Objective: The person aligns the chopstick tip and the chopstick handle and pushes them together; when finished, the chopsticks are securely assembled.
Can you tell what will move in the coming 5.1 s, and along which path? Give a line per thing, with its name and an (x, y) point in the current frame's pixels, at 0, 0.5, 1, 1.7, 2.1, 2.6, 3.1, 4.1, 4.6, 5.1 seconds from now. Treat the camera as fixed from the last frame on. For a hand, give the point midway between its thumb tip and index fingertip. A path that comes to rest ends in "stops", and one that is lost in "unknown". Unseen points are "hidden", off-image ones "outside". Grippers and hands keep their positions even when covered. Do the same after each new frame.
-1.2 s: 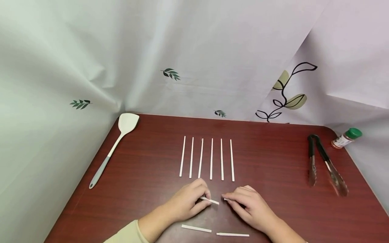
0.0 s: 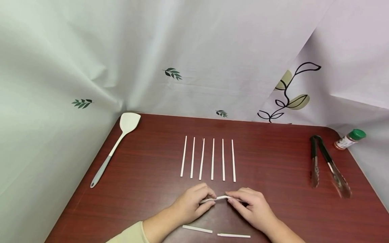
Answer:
white chopstick handle: (213, 199) (213, 202) (212, 203) (211, 196) (224, 198) (227, 204) (239, 195) (246, 172) stops
white chopstick tip: (238, 199) (237, 203) (237, 205) (234, 195) (244, 186) (243, 181) (243, 171) (243, 150) stops
left hand: (213, 203) (212, 206) (212, 208) (211, 198) (217, 208) (225, 215) (239, 207) (246, 179) stops
right hand: (226, 202) (223, 206) (224, 208) (230, 198) (242, 187) (245, 177) (242, 168) (242, 153) (244, 151) (246, 156)

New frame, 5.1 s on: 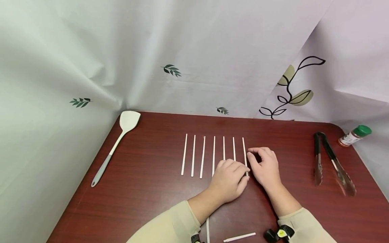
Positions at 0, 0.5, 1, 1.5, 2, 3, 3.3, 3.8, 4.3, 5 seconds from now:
white chopstick handle: (208, 230) (208, 230) (208, 230) (209, 229) (216, 220) (216, 205) (216, 205) (215, 206) (215, 209) (215, 210)
white chopstick tip: (240, 238) (240, 238) (240, 238) (239, 238) (237, 215) (239, 212) stops
left hand: (247, 176) (235, 187) (217, 221) (212, 232) (212, 221) (212, 208) (213, 209) (213, 209) (215, 212) (217, 213)
right hand: (248, 153) (244, 172) (228, 222) outside (225, 222) (227, 213) (227, 212) (227, 211) (228, 214) (227, 215)

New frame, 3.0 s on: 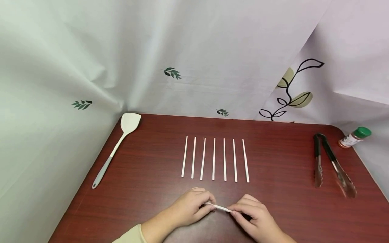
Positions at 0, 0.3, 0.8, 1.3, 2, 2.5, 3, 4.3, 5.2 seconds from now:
white chopstick handle: (216, 206) (216, 206) (215, 206) (215, 209) (217, 209) (217, 210) (218, 204) (262, 203) (262, 175)
white chopstick tip: (239, 214) (239, 212) (239, 210) (240, 212) (240, 213) (242, 213) (248, 198) (261, 174) (258, 153)
left hand: (213, 210) (213, 210) (214, 211) (215, 214) (217, 215) (218, 216) (218, 208) (263, 213) (262, 183)
right hand: (227, 215) (228, 214) (228, 213) (228, 216) (228, 216) (228, 217) (242, 200) (257, 169) (256, 151)

